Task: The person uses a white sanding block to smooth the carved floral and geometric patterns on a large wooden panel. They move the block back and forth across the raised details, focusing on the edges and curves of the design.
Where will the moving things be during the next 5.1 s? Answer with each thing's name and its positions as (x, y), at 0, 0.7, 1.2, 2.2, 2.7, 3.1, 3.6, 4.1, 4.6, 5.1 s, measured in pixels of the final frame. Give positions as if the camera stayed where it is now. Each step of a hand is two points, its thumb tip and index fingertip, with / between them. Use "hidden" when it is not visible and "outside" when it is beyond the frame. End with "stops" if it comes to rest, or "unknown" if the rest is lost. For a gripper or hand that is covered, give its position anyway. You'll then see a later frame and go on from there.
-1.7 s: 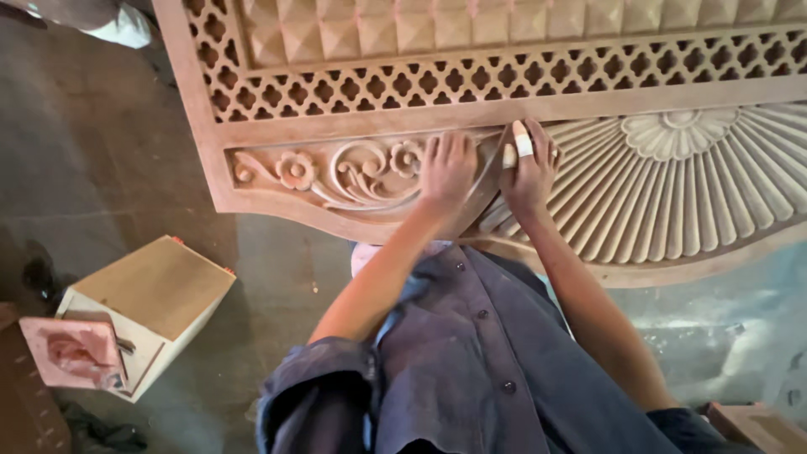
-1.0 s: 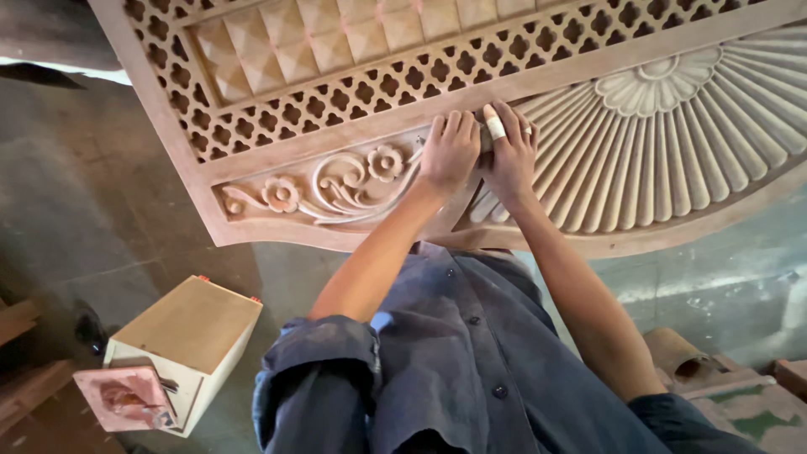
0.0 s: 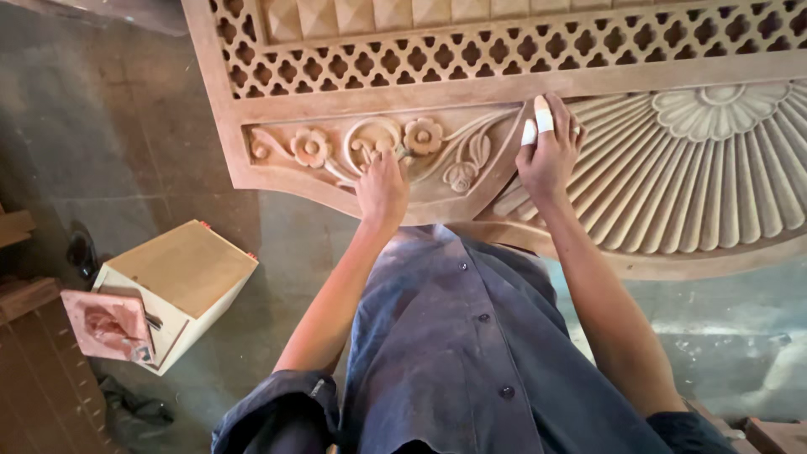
small folded piece of sandpaper: (396, 154) (376, 213) (400, 217) (371, 151) hidden hidden hidden hidden hidden hidden
left hand: (403, 162)/(390, 159) (376, 204)/(362, 211) (399, 198)/(411, 190) (314, 204)/(330, 201) (320, 191)/(336, 189) (323, 189)/(340, 190) (381, 200)/(354, 168) (388, 199)/(364, 162) (388, 202)/(374, 160) (384, 206)/(355, 163)
right hand: (531, 129)/(540, 100) (527, 120)/(539, 95) (400, 229)/(375, 193) (371, 182)/(348, 174) (387, 174)/(383, 167) (391, 177)/(370, 173) (385, 176)/(363, 167) (393, 184)/(369, 178) (395, 177)/(378, 166) (370, 185)/(356, 173)

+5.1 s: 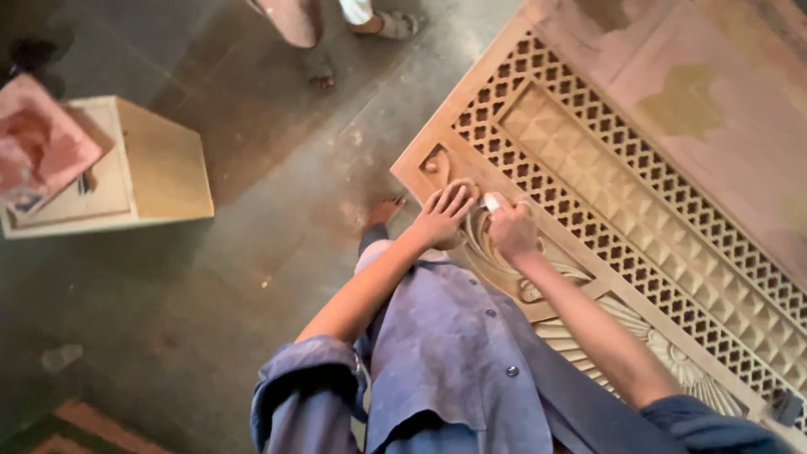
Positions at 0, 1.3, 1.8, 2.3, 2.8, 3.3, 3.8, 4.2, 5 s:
left hand: (464, 240)/(473, 198) (469, 238)/(478, 196) (471, 246)/(477, 196) (465, 249)/(478, 199) (465, 250)/(479, 199) (466, 231)/(482, 191) (477, 191)/(475, 178) (465, 176)/(465, 167) (468, 182)/(472, 174)
right hand: (493, 219)/(490, 204) (492, 204)/(496, 195) (488, 203)/(489, 194) (492, 202)/(493, 193) (493, 206)/(492, 191) (513, 205)/(510, 202) (495, 193)/(493, 191) (506, 200)/(500, 196) (474, 208)/(474, 204)

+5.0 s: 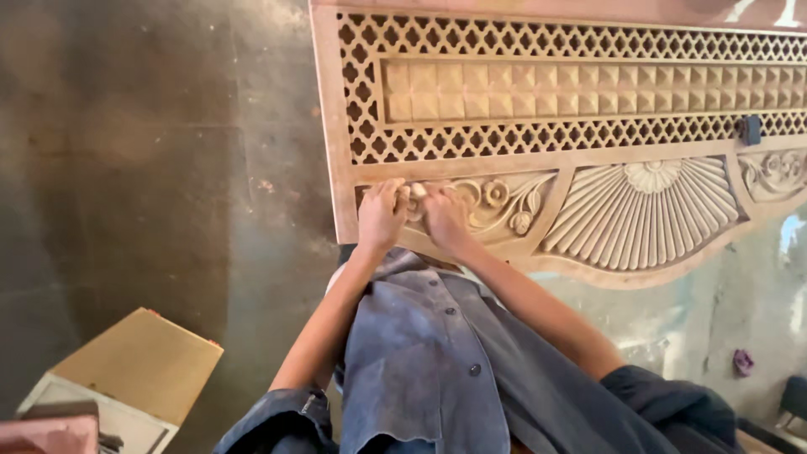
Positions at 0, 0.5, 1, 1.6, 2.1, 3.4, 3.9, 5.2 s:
left hand: (400, 193)/(397, 182) (449, 207)/(450, 183) (442, 199)/(438, 176) (437, 199)/(431, 171) (433, 198)/(427, 172) (423, 209)/(427, 184) (423, 207)/(425, 184) (422, 207)/(420, 183)
right hand: (423, 200)/(420, 195) (501, 196)/(494, 185) (514, 191)/(509, 185) (505, 192)/(497, 188) (486, 207)/(481, 196) (456, 224)/(454, 221) (477, 222)/(469, 205) (485, 209)/(485, 207)

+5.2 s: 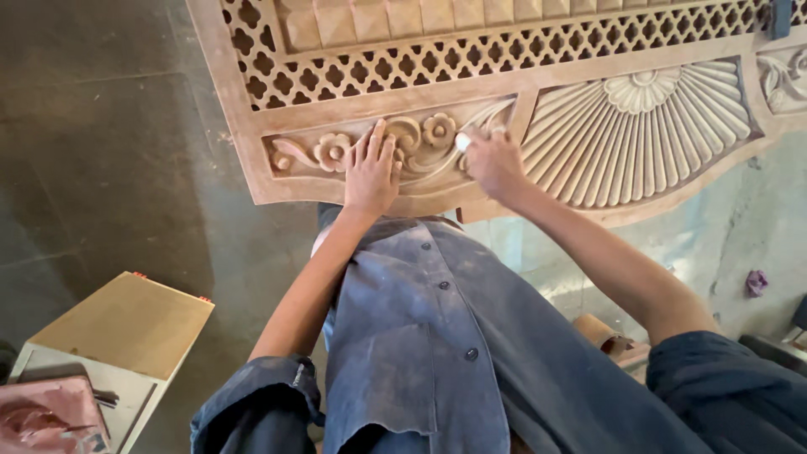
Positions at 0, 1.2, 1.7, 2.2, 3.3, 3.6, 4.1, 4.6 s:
small folded piece of sandpaper: hidden (414, 157) (419, 156) (410, 149) (414, 159) (437, 129) (426, 149) (431, 149)
left hand: (397, 163)/(392, 136) (401, 160)/(399, 132) (402, 162)/(401, 130) (400, 157)/(397, 129) (379, 144)/(373, 120) (374, 142)/(370, 118) (377, 144)/(373, 120) (380, 146)/(374, 121)
right hand: (471, 158)/(472, 154) (436, 182)/(423, 158) (432, 196)/(423, 159) (431, 180)/(420, 161) (416, 186)/(411, 171) (443, 152)/(437, 142) (428, 186)/(421, 149) (432, 174)/(424, 147)

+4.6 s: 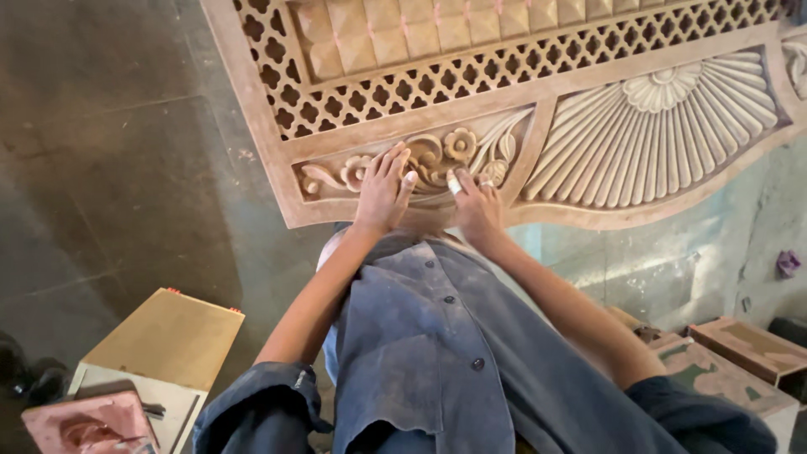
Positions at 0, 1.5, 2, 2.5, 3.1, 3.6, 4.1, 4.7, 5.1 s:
left hand: (411, 175)/(404, 151) (430, 185)/(419, 162) (430, 183)/(418, 162) (430, 181)/(418, 157) (429, 179)/(420, 154) (425, 187)/(416, 163) (418, 178)/(410, 159) stops
right hand: (461, 197)/(452, 170) (457, 191)/(453, 169) (455, 189)/(453, 168) (454, 179)/(452, 163) (455, 181)/(453, 165) (455, 197)/(453, 179) (445, 183)/(444, 164) (457, 190)/(449, 173) (466, 190)/(460, 184)

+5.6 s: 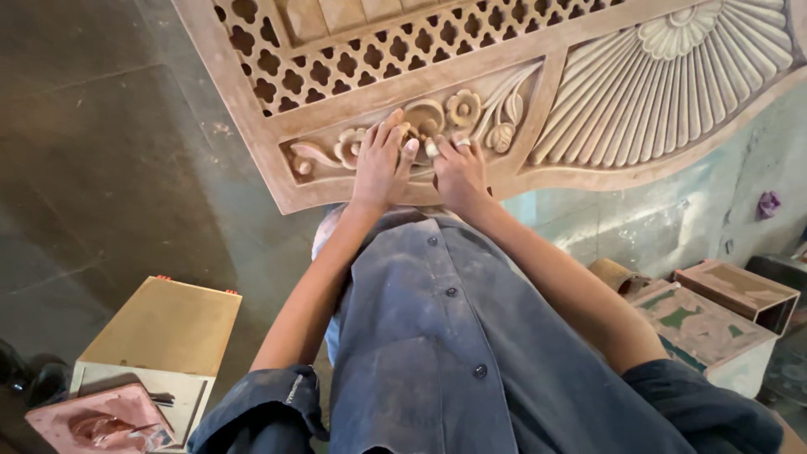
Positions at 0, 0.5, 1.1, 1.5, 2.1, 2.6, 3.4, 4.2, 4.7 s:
small folded piece of sandpaper: (444, 139) (442, 158) (427, 142) (425, 145) (446, 156) (423, 126) (425, 128) (430, 139) (439, 132)
left hand: (416, 143)/(406, 125) (409, 143)/(409, 129) (395, 139)/(399, 132) (397, 143)/(399, 138) (386, 155)/(378, 139) (413, 182)/(401, 171) (407, 198)/(399, 187) (407, 191)/(401, 178) (410, 192)/(404, 180)
right hand: (442, 165)/(435, 151) (453, 193)/(440, 171) (442, 183)/(426, 155) (434, 184)/(416, 156) (454, 188)/(431, 161) (444, 161)/(417, 132) (438, 154)/(418, 131) (453, 176)/(423, 158) (447, 164)/(425, 143)

